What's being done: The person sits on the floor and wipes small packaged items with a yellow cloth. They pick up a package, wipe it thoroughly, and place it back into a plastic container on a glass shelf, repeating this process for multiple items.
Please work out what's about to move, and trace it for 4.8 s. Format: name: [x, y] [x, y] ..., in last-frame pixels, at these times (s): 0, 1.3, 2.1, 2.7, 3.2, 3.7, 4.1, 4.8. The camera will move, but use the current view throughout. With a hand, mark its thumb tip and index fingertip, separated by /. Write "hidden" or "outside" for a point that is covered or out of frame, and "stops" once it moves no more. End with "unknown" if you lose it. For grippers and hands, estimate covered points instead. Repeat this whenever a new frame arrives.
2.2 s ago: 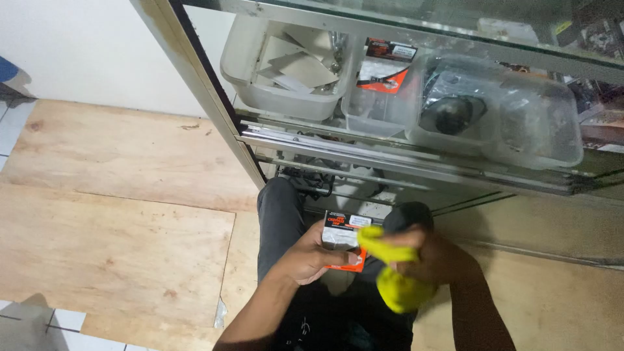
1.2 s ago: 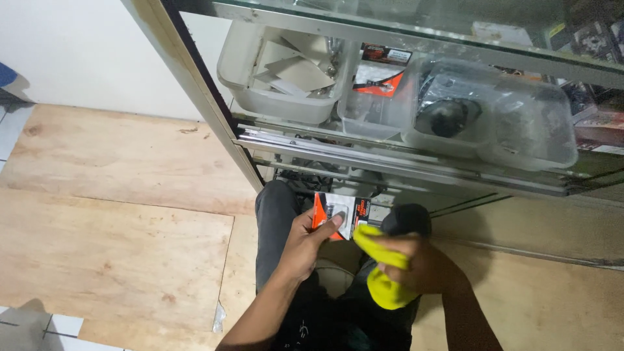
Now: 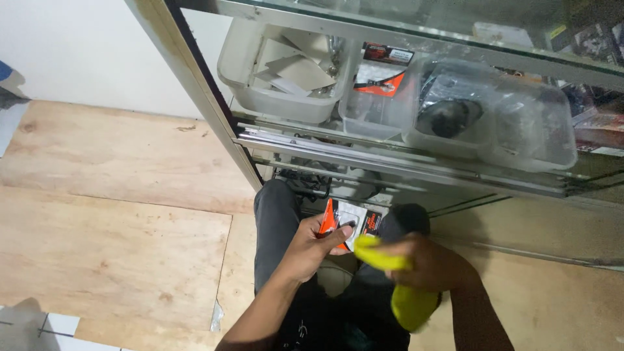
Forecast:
yellow cloth: [402, 281] [383, 287] [366, 273] [367, 269] [376, 266] [390, 252] [376, 249] [384, 251]
orange, white and black package: [349, 226] [340, 214] [335, 208] [338, 210] [342, 219] [344, 225] [346, 222] [340, 214]
left hand: [351, 227]/[350, 229] [339, 213]/[336, 205] [338, 210]/[330, 206] [338, 212]/[333, 204] [347, 214]/[342, 204] [352, 220]/[348, 212] [355, 231]/[335, 194] [345, 215]/[328, 196]
right hand: [386, 277]/[382, 275] [384, 289]/[364, 265] [372, 267]/[356, 239] [379, 277]/[356, 244] [383, 266]/[366, 244] [388, 241]/[385, 228] [374, 235]/[374, 225] [389, 249]/[379, 228]

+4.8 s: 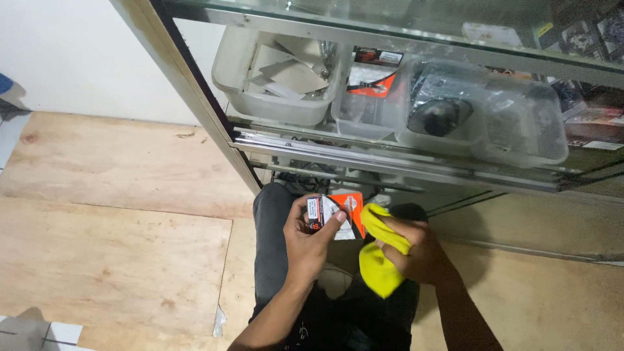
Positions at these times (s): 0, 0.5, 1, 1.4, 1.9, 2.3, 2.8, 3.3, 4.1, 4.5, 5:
yellow cloth: [381, 252] [381, 260] [380, 253] [381, 264] [378, 274] [373, 275] stops
orange, white and black package: [335, 216] [348, 238] [372, 147] [379, 80] [376, 75] [374, 74] [370, 75] [372, 76] [362, 74] stops
left hand: [340, 217]/[323, 199] [361, 250]/[354, 203] [351, 155]/[359, 141] [357, 87]/[374, 62] [372, 92]/[387, 61] [364, 84]/[383, 54] [351, 68]/[363, 55] [350, 74]/[364, 56] [265, 41]/[259, 32] [266, 0]/[254, 5] [277, 10]/[268, 2]
right hand: [386, 249]/[376, 228] [380, 251]/[374, 235] [382, 245]/[381, 231] [384, 255]/[381, 238] [380, 265]/[376, 253] [376, 265]/[372, 254] [375, 267]/[370, 253] [374, 267]/[369, 253] [370, 270]/[366, 260] [377, 269]/[374, 250] [373, 268]/[369, 251]

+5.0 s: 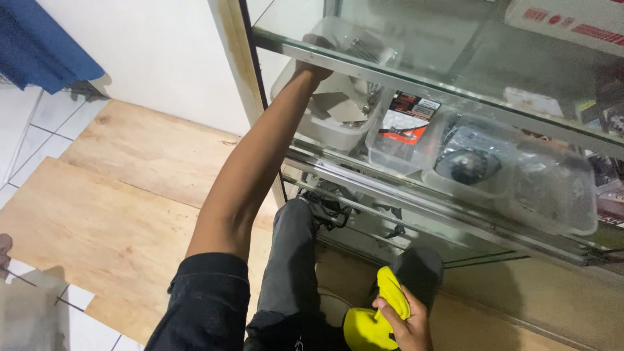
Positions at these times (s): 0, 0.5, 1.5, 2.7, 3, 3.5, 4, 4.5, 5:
yellow cloth: [377, 312] [376, 315] [374, 314] [368, 278] [358, 280] [370, 277] [388, 266] [361, 267] [379, 235]
orange, white and black package: hidden hidden [350, 105] [347, 231] [353, 231] [354, 239] [359, 248] [356, 215] [362, 200]
left hand: [344, 53]/[338, 46] [341, 90]/[333, 90] [350, 88]/[362, 81] [349, 236]/[350, 213] [347, 234]/[359, 214] [347, 242]/[349, 217] [365, 259]/[374, 250] [354, 221]/[357, 203] [360, 205]/[370, 190]
right hand: [382, 305]/[382, 288] [381, 307]/[381, 289] [377, 305]/[376, 288] [365, 282]/[365, 266] [356, 291]/[358, 260] [367, 289]/[372, 262] [377, 294]/[389, 258] [356, 283]/[361, 245] [378, 255]/[381, 219]

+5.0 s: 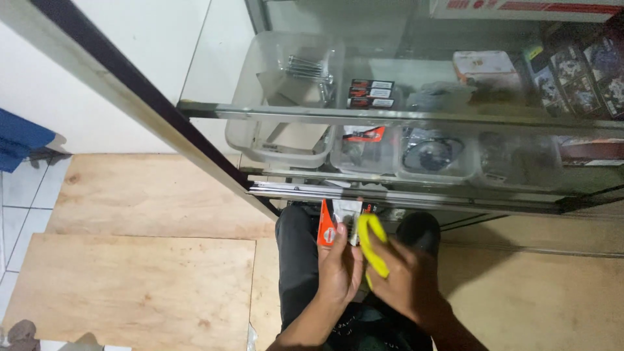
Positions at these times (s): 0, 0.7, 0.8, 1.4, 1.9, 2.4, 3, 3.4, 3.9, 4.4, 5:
yellow cloth: [371, 248] [361, 253] [374, 242] [363, 256] [382, 243] [364, 264] [366, 264] [387, 236] [372, 260] [362, 262] [412, 235]
orange, white and black package: [344, 222] [339, 214] [341, 217] [339, 209] [338, 214] [342, 213] [340, 213] [341, 219] [338, 214] [341, 215] [345, 218]
left hand: [344, 229]/[349, 208] [332, 219]/[339, 200] [337, 221]/[340, 198] [334, 210]/[342, 204] [332, 210]/[345, 194] [339, 210]/[352, 195] [337, 212]/[350, 194] [341, 216]/[351, 197] [337, 211]/[355, 195] [336, 213]/[346, 191] [350, 226]/[348, 209]
right hand: [376, 267]/[368, 232] [365, 277]/[354, 241] [375, 264]/[370, 228] [373, 281]/[348, 245] [385, 261]/[376, 224] [374, 282]/[347, 251] [373, 280]/[349, 250] [391, 258]/[379, 217] [375, 275]/[357, 240] [372, 281]/[348, 250] [420, 245]/[417, 214]

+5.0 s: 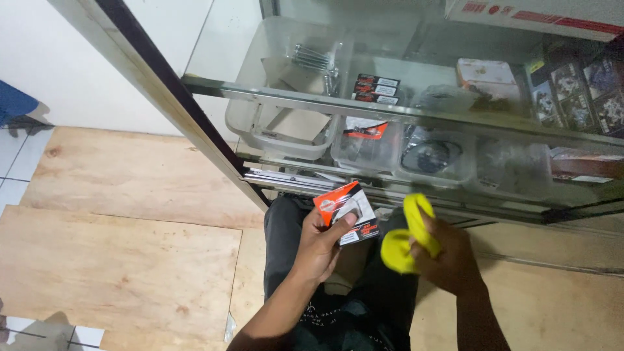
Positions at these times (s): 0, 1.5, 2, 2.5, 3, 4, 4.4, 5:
yellow cloth: [409, 236] [376, 246] [361, 255] [393, 249] [369, 275] [403, 244] [401, 265] [378, 254]
orange, white and black package: [346, 213] [348, 209] [356, 212] [356, 218] [358, 215] [359, 216] [357, 215] [357, 210]
left hand: [351, 220]/[351, 204] [340, 212]/[348, 210] [348, 214]/[356, 212] stops
right hand: [417, 246]/[416, 215] [388, 269]/[369, 239] [365, 267]/[350, 239] [402, 269]/[376, 235] [370, 278]/[351, 251] [412, 261]/[400, 228] [408, 271]/[394, 243] [376, 265]/[375, 229]

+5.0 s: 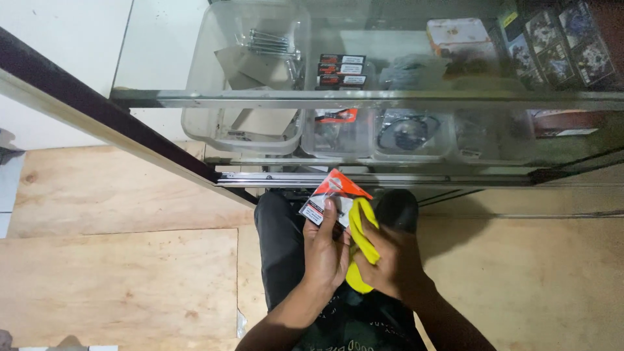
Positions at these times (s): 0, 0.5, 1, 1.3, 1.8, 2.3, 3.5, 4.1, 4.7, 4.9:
yellow cloth: [362, 242] [370, 261] [378, 225] [400, 231] [388, 232] [390, 227] [379, 257] [379, 223] [388, 245] [391, 223]
orange, white and black package: [334, 200] [333, 198] [339, 202] [332, 199] [347, 211] [345, 208] [334, 204] [339, 213] [345, 220] [345, 221]
left hand: [327, 206]/[337, 199] [321, 203]/[332, 196] [335, 209]/[344, 201] [325, 203]/[328, 196] [338, 211]/[344, 203] [341, 210]/[344, 200] [331, 204]/[335, 200] [343, 207]/[344, 207] [345, 210]/[348, 212] [347, 212]/[349, 213]
right hand: [361, 252]/[356, 216] [375, 259]/[371, 235] [378, 236]/[368, 207] [412, 216]/[417, 201] [384, 212]/[388, 199] [382, 213]/[390, 199] [384, 269]/[366, 251] [384, 245]/[362, 225] [392, 253]/[365, 238] [394, 234]/[372, 208]

